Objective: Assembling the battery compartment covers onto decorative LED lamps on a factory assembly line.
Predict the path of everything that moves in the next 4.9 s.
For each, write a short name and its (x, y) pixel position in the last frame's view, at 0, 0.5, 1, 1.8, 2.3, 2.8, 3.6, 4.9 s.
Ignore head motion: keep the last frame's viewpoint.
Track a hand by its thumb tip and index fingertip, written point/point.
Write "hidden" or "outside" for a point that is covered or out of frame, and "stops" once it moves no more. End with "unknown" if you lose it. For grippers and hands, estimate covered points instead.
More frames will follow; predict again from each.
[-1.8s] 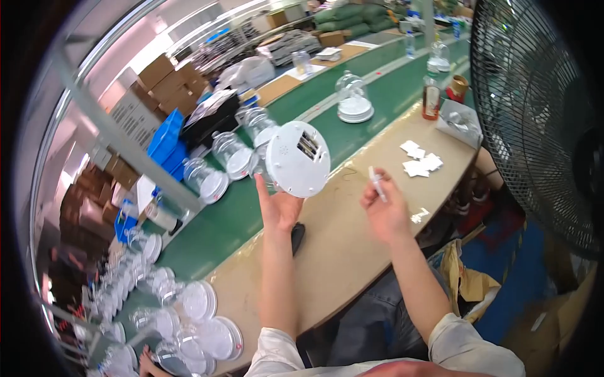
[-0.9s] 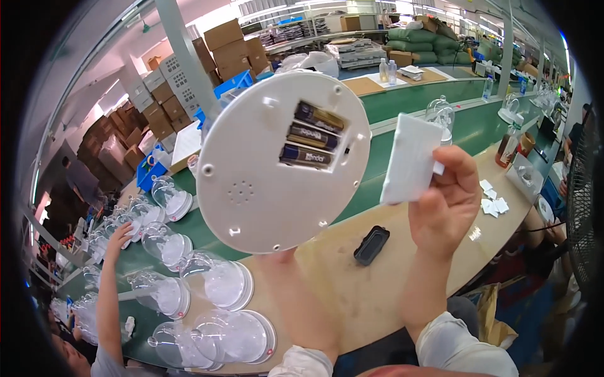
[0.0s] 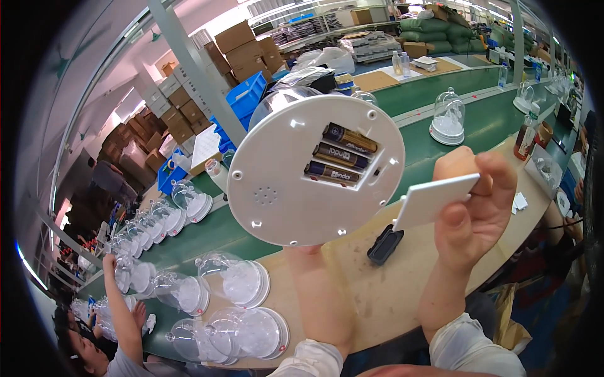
clear dome LED lamp with white base: (314, 166) (346, 164) (358, 166) (351, 167) (342, 170) (343, 170) (360, 164) (378, 164)
white plastic battery cover: (434, 201) (417, 174) (411, 173) (402, 178) (403, 185) (401, 195) (411, 178) (412, 174)
left hand: (260, 197)/(280, 175) (281, 185)/(306, 163) (283, 170)/(312, 149) (272, 176)/(306, 151) (276, 192)/(288, 165) (264, 182)/(292, 159) (273, 180)/(309, 150) (310, 165)/(351, 135)
right hand: (443, 222)/(474, 157) (433, 179)/(454, 157) (425, 180)/(446, 157) (425, 176)/(432, 152) (420, 177)/(425, 108) (421, 188)/(416, 135) (438, 167)/(447, 125) (446, 158)/(460, 123)

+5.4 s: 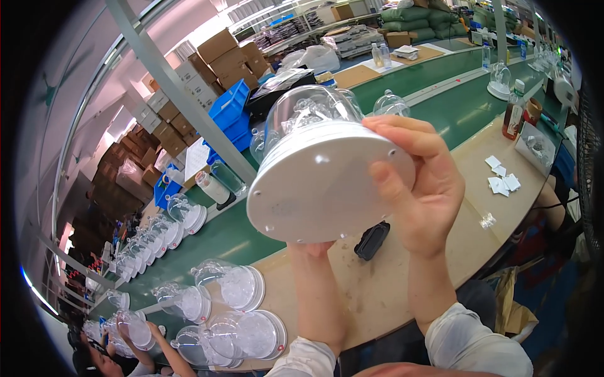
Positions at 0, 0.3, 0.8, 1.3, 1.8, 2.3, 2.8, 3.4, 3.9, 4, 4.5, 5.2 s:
clear dome LED lamp with white base: (328, 165) (322, 166) (317, 165) (316, 166) (322, 160) (318, 158) (295, 160) (290, 157) (289, 158) (289, 158) (287, 159) (278, 160)
white plastic battery cover: (357, 181) (342, 166) (338, 158) (336, 160) (343, 147) (348, 146) (337, 148) (340, 148) (340, 149) (340, 149) (337, 150) (318, 145)
left hand: (273, 183)/(296, 138) (279, 184)/(311, 160) (279, 182)/(313, 164) (268, 182)/(303, 155) (274, 184)/(309, 160) (261, 177)/(295, 149) (235, 183)/(279, 139) (234, 187)/(282, 146) (234, 189)/(283, 147) (233, 188)/(283, 146) (232, 187)/(278, 146) (223, 191)/(262, 148)
right hand: (376, 172)/(385, 127) (414, 157)/(375, 107) (384, 161)/(374, 109) (371, 153)/(368, 107) (361, 169)/(366, 101) (365, 163)/(378, 127) (350, 166)/(349, 155) (354, 164)/(354, 155) (355, 164)/(358, 156) (355, 164)/(358, 156) (359, 159)/(362, 154) (380, 148)/(375, 144)

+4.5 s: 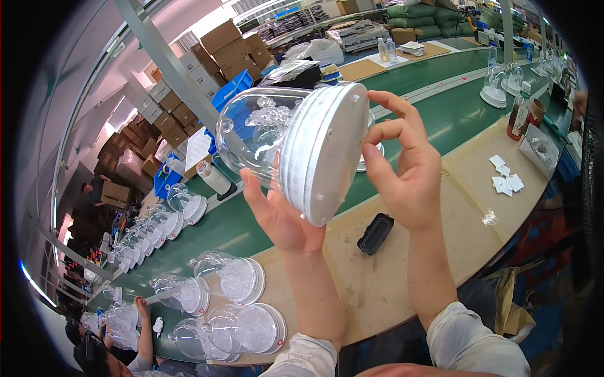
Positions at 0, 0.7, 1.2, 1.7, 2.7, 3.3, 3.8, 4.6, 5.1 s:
clear dome LED lamp with white base: (294, 148) (282, 150) (284, 159) (302, 154) (300, 157) (290, 161) (290, 160) (266, 161) (263, 168)
white plastic battery cover: (347, 140) (326, 135) (325, 134) (336, 134) (343, 135) (341, 135) (337, 135) (330, 137) (330, 139)
left hand: (236, 176)/(285, 134) (226, 180)/(268, 136) (248, 179)/(279, 150) (251, 172)/(278, 144) (247, 167)/(276, 131) (248, 166)/(273, 130) (239, 166)/(272, 127) (227, 179)/(258, 134) (226, 180)/(258, 134)
right hand: (370, 150)/(372, 145) (393, 140)/(387, 136) (362, 153)/(363, 110) (363, 158)/(363, 132) (364, 156)/(368, 119) (364, 153)/(367, 110) (365, 150)/(365, 116) (360, 154)/(352, 114) (361, 161)/(348, 119)

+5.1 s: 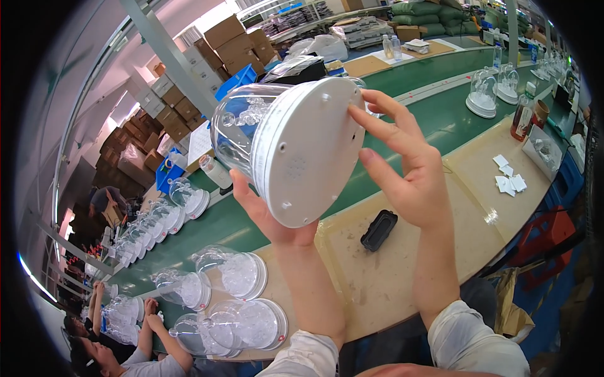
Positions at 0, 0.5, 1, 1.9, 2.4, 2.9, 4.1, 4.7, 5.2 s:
clear dome LED lamp with white base: (291, 148) (312, 143) (354, 154) (366, 165) (312, 197) stops
clear dome LED lamp with white base: hidden hidden (296, 169) (296, 169) (290, 172) (273, 175) (313, 141) (328, 139) (348, 152)
white plastic battery cover: hidden hidden hidden hidden hidden hidden (507, 170) (498, 152) (512, 134)
left hand: (231, 174)/(263, 128) (328, 157)/(263, 138) (361, 156)/(309, 153) (362, 168)/(313, 154) (297, 169)/(253, 176) (271, 167)/(225, 184) (256, 175)/(263, 149) (242, 167)/(265, 132) (262, 162)/(291, 128)
right hand: (367, 155)/(355, 113) (406, 123)/(397, 107) (431, 115)/(418, 102) (458, 114)/(436, 95) (471, 119)/(448, 97) (509, 134)/(489, 107) (501, 178)/(502, 175) (516, 157)/(510, 149) (547, 153)/(535, 117)

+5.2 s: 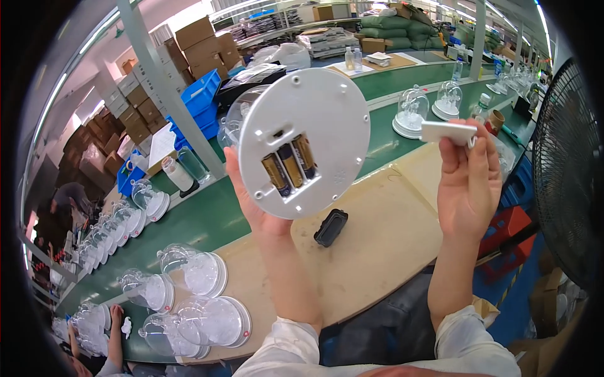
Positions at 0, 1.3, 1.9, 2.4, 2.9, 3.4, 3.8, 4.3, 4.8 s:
clear dome LED lamp with white base: (300, 142) (305, 143) (312, 138) (337, 143) (354, 146) (355, 148) (352, 147) (351, 148) (356, 151)
white plastic battery cover: (448, 133) (381, 171) (381, 169) (386, 178) (399, 182) (394, 175) hidden hidden hidden
left hand: (225, 160)/(253, 130) (233, 156)/(279, 127) (259, 149)/(285, 123) (286, 142)/(309, 124) (304, 140)/(321, 127) (301, 135)/(334, 127) (306, 139)/(328, 127) (309, 138)/(331, 131) (315, 139)/(338, 132)
right hand: (482, 147)/(471, 118) (388, 185)/(399, 168) (373, 194)/(392, 167) (381, 208)/(390, 172) (386, 200)/(403, 189) (383, 195)/(401, 194) (386, 200)/(400, 193) (387, 197)/(394, 190) (387, 195)/(396, 197)

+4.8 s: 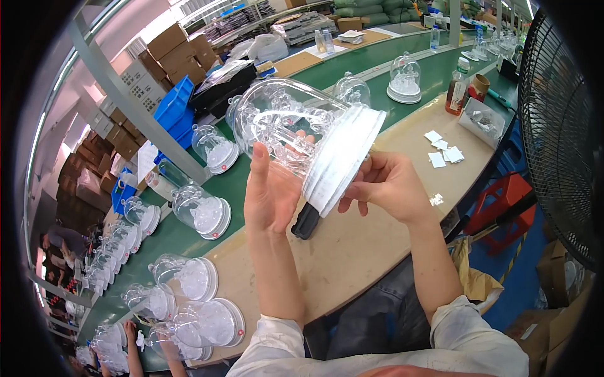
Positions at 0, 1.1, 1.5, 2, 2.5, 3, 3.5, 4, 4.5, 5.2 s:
clear dome LED lamp with white base: (311, 142) (241, 168) (249, 171) (237, 178) stops
white plastic battery cover: (437, 160) (437, 160) (437, 160) (437, 160) (435, 158) (385, 151) (370, 164) (351, 187) (355, 175) (354, 180)
left hand: (253, 143)/(290, 125) (248, 160)/(208, 174) (263, 167)/(221, 169) (215, 164)/(205, 164) (265, 152)/(269, 148) (283, 150)/(285, 143) (302, 151)/(304, 142) (369, 184)/(369, 163) (361, 172)/(362, 156) (356, 173)/(357, 165)
right hand: (344, 186)/(356, 187) (360, 201)/(362, 194) (378, 191)/(380, 187) (440, 149)/(440, 148) (430, 160)/(433, 157) (400, 150)/(400, 147) (394, 138)/(376, 142) (366, 156)/(357, 160) (369, 153)/(359, 159) (367, 154)/(359, 165)

